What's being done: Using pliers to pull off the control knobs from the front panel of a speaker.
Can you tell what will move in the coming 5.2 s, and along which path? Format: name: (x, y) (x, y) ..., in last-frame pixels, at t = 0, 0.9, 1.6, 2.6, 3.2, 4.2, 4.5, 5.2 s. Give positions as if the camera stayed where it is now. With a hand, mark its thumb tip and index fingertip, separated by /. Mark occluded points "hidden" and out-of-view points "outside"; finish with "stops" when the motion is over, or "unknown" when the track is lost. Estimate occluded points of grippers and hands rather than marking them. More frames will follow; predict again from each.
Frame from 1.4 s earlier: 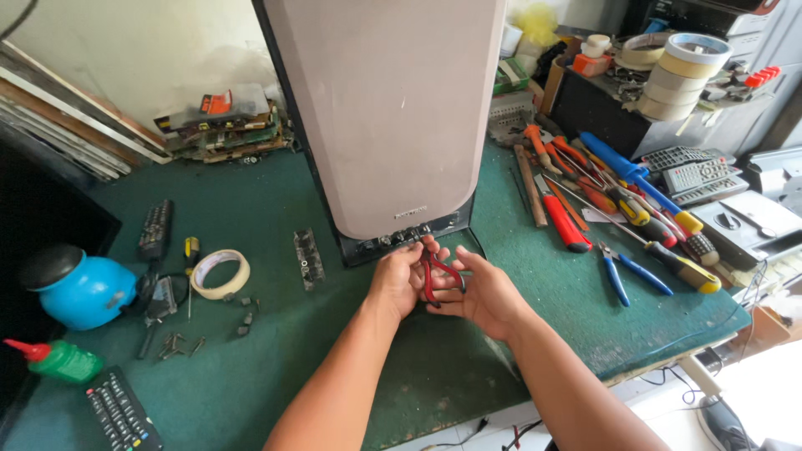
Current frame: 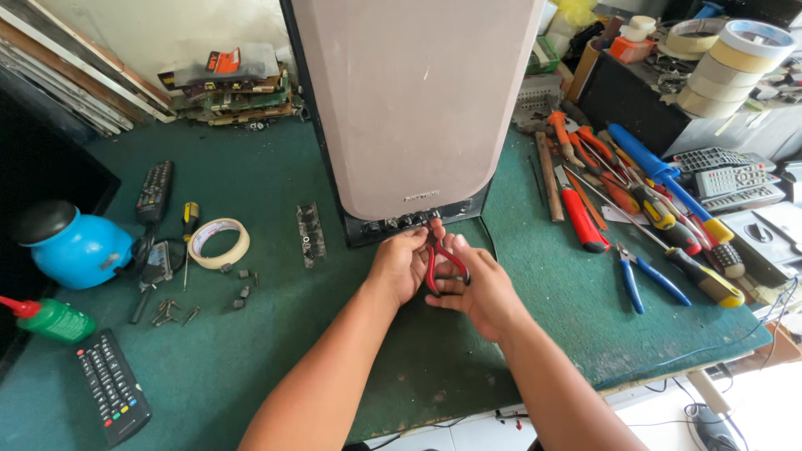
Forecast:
red-handled needle-nose pliers: (441, 254) (434, 255) (445, 256) (459, 256) (459, 249) (456, 241) (449, 243) (454, 250)
left hand: (428, 226)/(437, 224) (424, 226)/(439, 218) (428, 226)/(441, 219) (309, 230)/(306, 225) (343, 243)/(344, 239) (441, 242)/(443, 230) (449, 222)/(459, 224) (446, 218)/(459, 222)
right hand: (454, 237)/(459, 253) (453, 237)/(451, 257) (456, 240)/(445, 257) (472, 254)/(473, 254) (473, 246)/(472, 249) (458, 246)/(465, 250) (442, 259)/(462, 249) (469, 236)/(467, 242)

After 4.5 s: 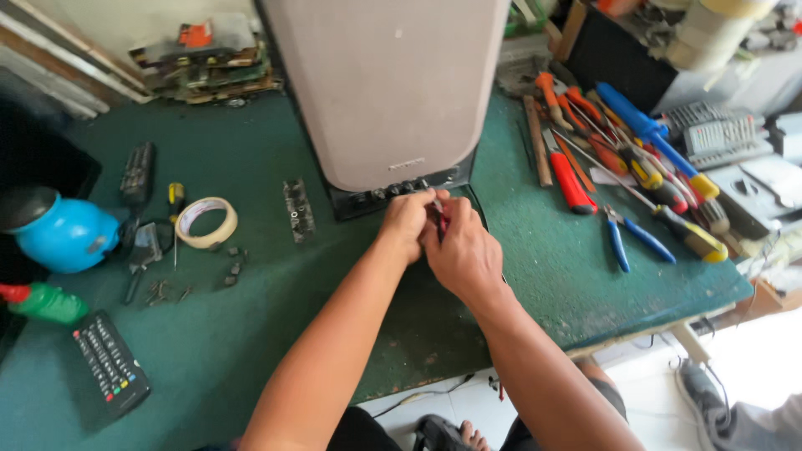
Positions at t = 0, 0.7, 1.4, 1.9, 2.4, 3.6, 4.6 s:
right hand: (430, 229)/(449, 218) (456, 204)/(455, 211) (457, 200)/(436, 222) (445, 217)/(447, 220) (458, 212)/(441, 225) (454, 210)/(435, 227) (456, 208)/(449, 219)

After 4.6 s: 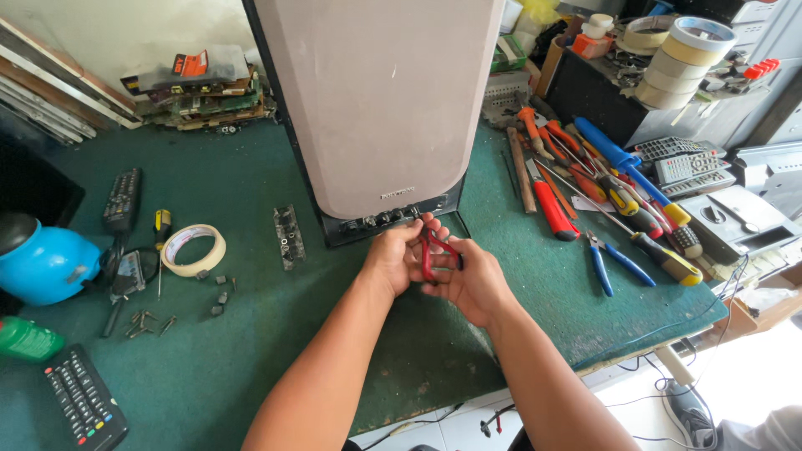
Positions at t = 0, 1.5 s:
red-handled needle-nose pliers: (431, 246) (512, 219)
left hand: (425, 221)/(434, 215) (286, 237)/(288, 240)
right hand: (448, 237)/(441, 248) (521, 232)/(529, 224)

